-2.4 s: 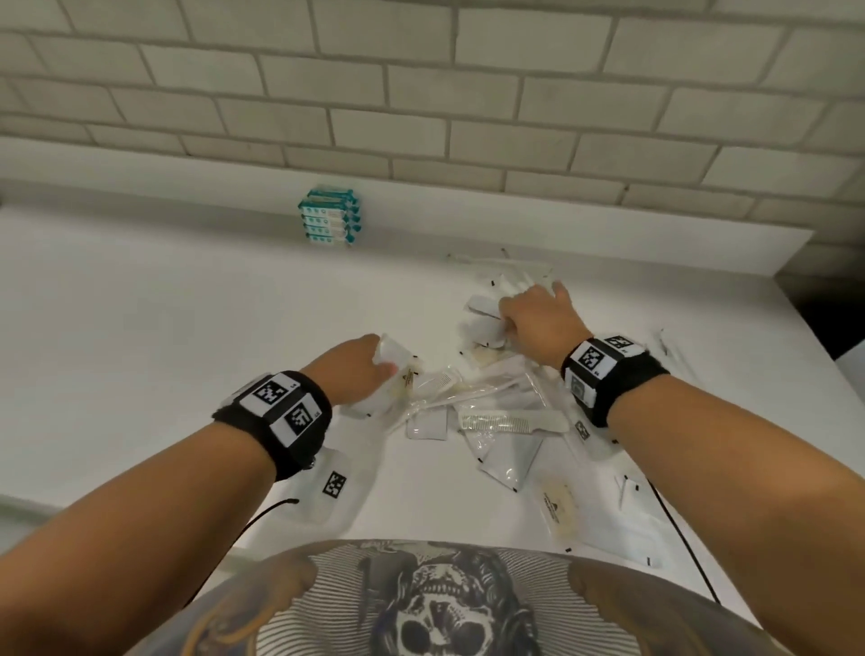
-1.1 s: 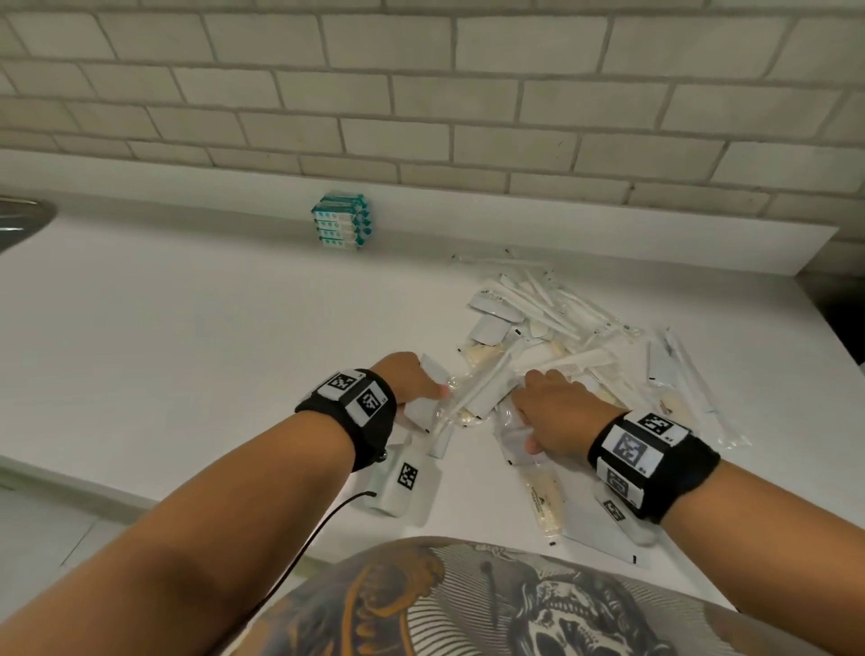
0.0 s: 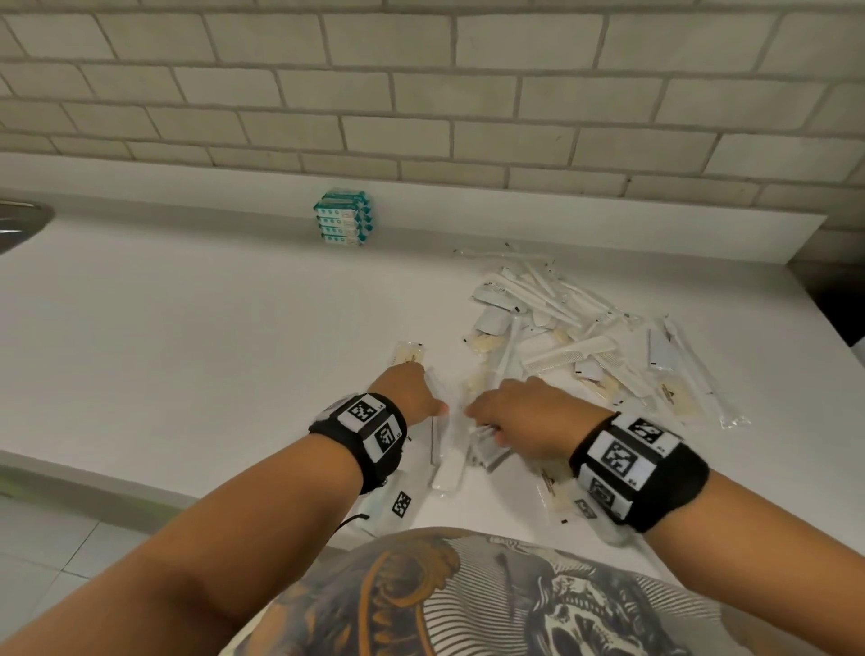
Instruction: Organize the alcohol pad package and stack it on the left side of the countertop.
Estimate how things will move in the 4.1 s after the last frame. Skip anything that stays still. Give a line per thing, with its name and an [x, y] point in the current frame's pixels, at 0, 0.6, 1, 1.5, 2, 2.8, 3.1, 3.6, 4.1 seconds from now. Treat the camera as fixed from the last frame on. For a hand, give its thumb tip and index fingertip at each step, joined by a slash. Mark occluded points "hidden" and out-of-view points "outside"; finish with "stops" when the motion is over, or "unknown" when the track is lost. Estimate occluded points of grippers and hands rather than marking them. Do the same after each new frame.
stack of white alcohol pad packets: [435, 399] [478, 397] [412, 344] [387, 323] [314, 304] [313, 305] [311, 308] [312, 310] [318, 316]
long white item in clear wrapper: [453, 446] [504, 439] [504, 439] hidden hidden hidden hidden hidden hidden
left hand: [447, 404]/[421, 384] [492, 428]/[454, 369] [424, 355]/[412, 360] [403, 327]/[402, 306] [321, 301]/[340, 287] [310, 302]/[328, 287] [309, 291]/[328, 294] [311, 307]/[320, 297] [316, 322]/[327, 312]
right hand: [498, 424]/[480, 427] [540, 422]/[525, 424] [523, 380]/[534, 384] [381, 323]/[390, 308] [366, 308]/[323, 257] [311, 310]/[317, 298] [346, 315]/[326, 310] [320, 318]/[327, 306] [323, 330]/[329, 320]

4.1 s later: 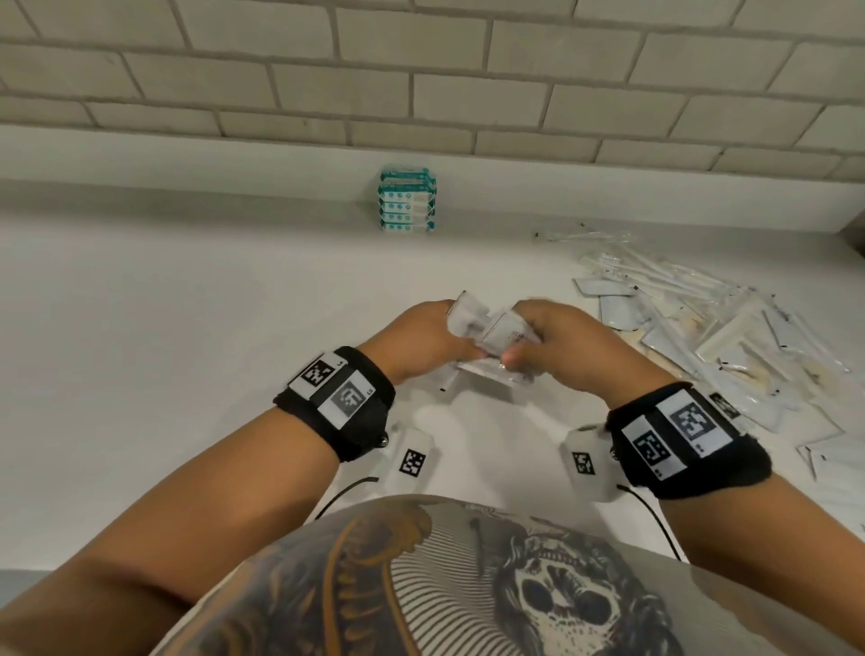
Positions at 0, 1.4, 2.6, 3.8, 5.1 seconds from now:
stack of white alcohol pad packets: [487, 338] [483, 325] [501, 289] [476, 319] [461, 314]
left hand: [488, 346]/[491, 330] [467, 277]/[478, 278] [494, 288]/[497, 266] [500, 301]/[514, 299] [467, 277]/[474, 287]
right hand: [499, 355]/[508, 343] [488, 331]/[486, 310] [513, 250]/[506, 266] [462, 372]/[456, 225] [470, 328]/[471, 326]

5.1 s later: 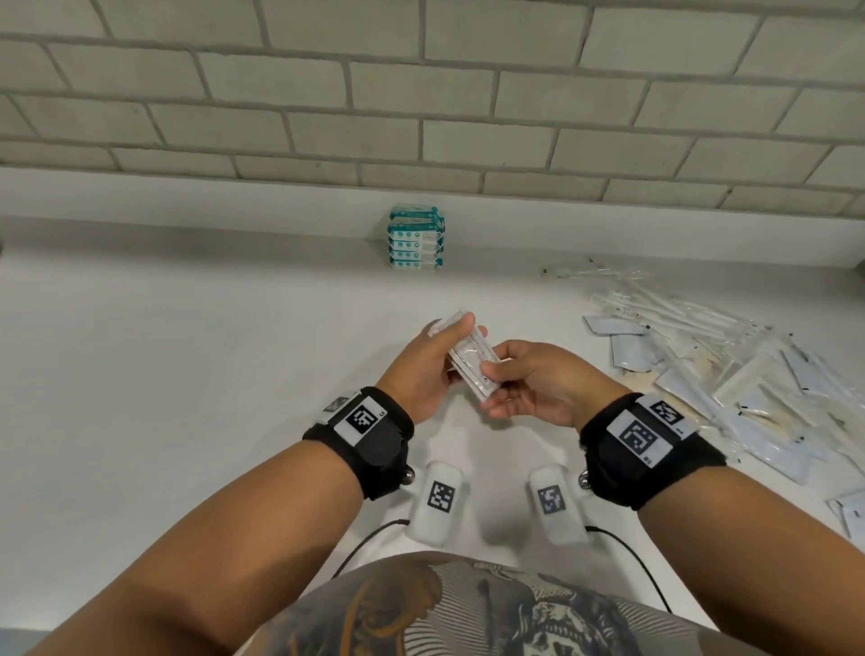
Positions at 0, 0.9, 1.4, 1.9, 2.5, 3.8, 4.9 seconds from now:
stack of white alcohol pad packets: [470, 358] [474, 406] [476, 406] [494, 338] [501, 251] [484, 246] [486, 249]
left hand: [476, 321]/[483, 330] [458, 420]/[455, 390] [458, 418]/[462, 390] [478, 351]/[475, 330] [473, 250]/[470, 232] [469, 251]/[471, 247] [614, 343]/[601, 312]
right hand: [479, 372]/[481, 370] [490, 440]/[492, 400] [490, 436]/[497, 405] [509, 360]/[517, 333] [516, 241]/[494, 231] [515, 249]/[485, 238] [724, 395]/[680, 368]

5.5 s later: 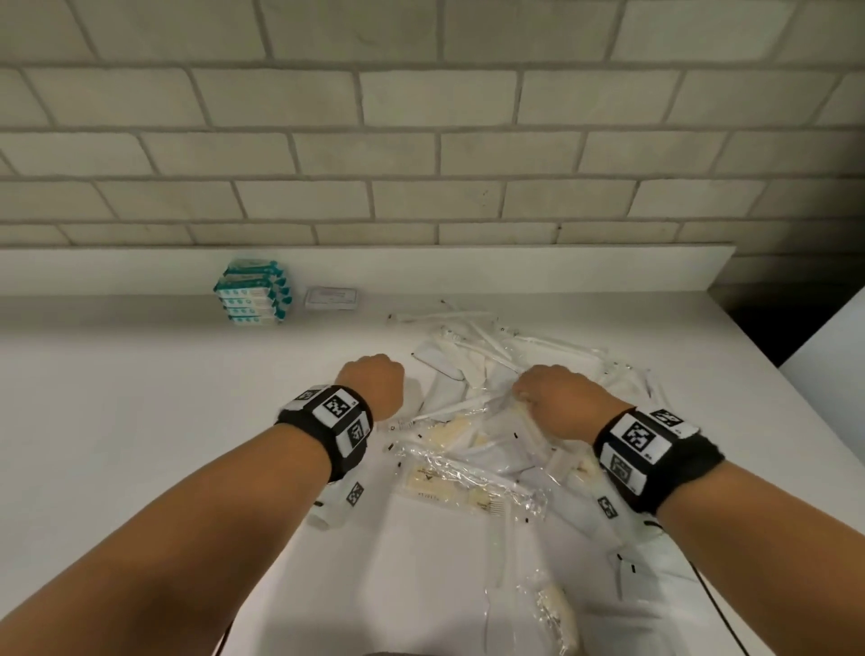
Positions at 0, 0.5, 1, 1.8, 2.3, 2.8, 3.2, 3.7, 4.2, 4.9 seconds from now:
stack of white alcohol pad packets: [409, 396] [433, 387] [397, 395] [453, 402] [507, 457] [501, 457] [445, 429] [381, 422] [330, 415] [259, 404]
left hand: [388, 384]/[392, 388] [417, 393]/[421, 358] [404, 414]/[379, 373] [458, 418]/[446, 408] [503, 468]/[480, 460] [497, 477]/[484, 450] [456, 414]/[463, 406] [399, 411]/[416, 409] [341, 424]/[356, 403] [265, 409]/[282, 392]
right hand: [543, 400]/[510, 393] [516, 390]/[482, 384] [440, 408]/[409, 406] [484, 391]/[477, 388] [599, 488]/[588, 479] [568, 517]/[567, 449] [521, 430]/[533, 418] [436, 390]/[449, 392] [403, 383]/[370, 373] [320, 420]/[341, 396]

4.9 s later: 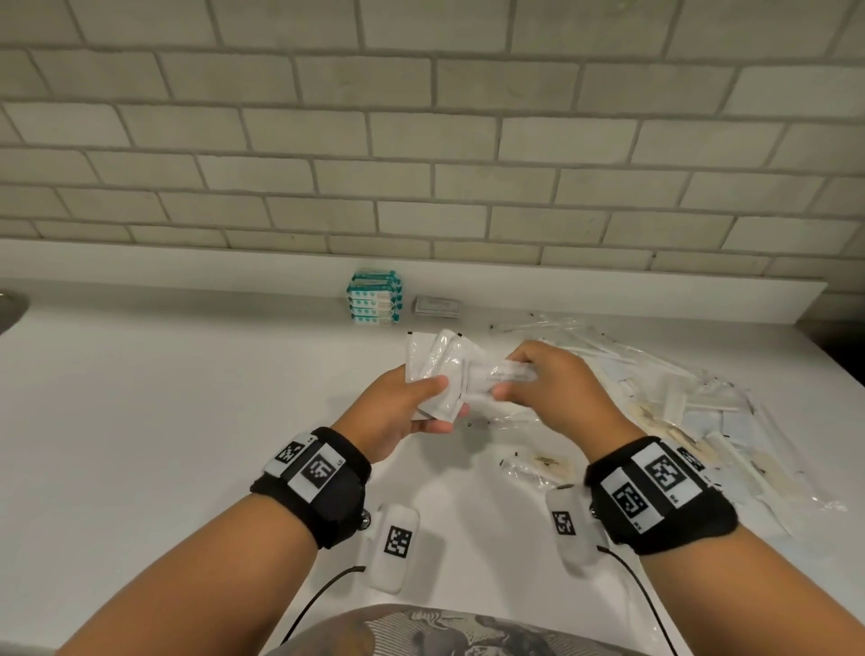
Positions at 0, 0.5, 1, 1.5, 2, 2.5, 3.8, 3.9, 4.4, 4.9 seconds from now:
stack of white alcohol pad packets: [446, 371] [392, 350] [349, 325] [382, 345] [397, 377] [421, 352] [448, 358] [444, 355] [381, 383] [369, 386]
left hand: [448, 376]/[456, 365] [412, 376]/[416, 362] [374, 359]/[366, 342] [395, 379]/[392, 344] [391, 373]/[396, 370] [363, 342]/[396, 380] [368, 379]/[370, 369] [365, 373]/[368, 367] [371, 347]/[406, 357] [381, 372]/[399, 356]
right hand: [488, 390]/[507, 372] [452, 394]/[438, 378] [489, 358]/[497, 377] [415, 346]/[427, 347] [386, 393]/[399, 374] [402, 353]/[400, 339] [431, 353]/[437, 344] [432, 346]/[433, 340] [355, 370]/[373, 354] [357, 391]/[394, 312]

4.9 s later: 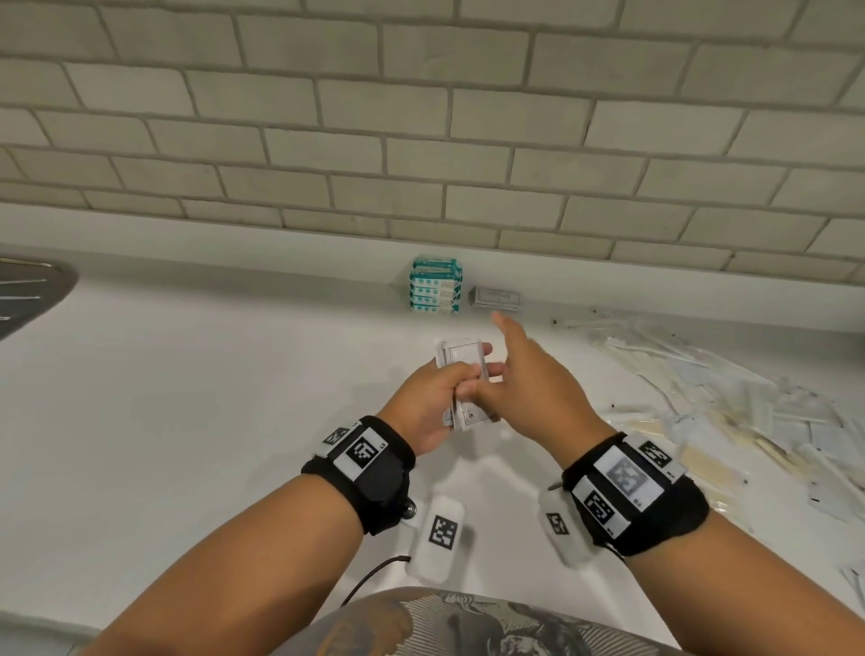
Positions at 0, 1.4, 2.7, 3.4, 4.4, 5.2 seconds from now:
stack of white alcohol pad packets: [465, 380] [461, 437] [470, 412] [503, 319] stops
left hand: [477, 367]/[494, 350] [443, 409]/[442, 414] [457, 425]/[470, 399] [490, 328]/[489, 309] [483, 321]/[483, 305] [494, 318]/[482, 297]
right hand: [458, 385]/[494, 303] [474, 429]/[481, 434] [484, 424]/[478, 399] [511, 332]/[511, 310] [514, 329]/[518, 320] [562, 314]/[560, 306]

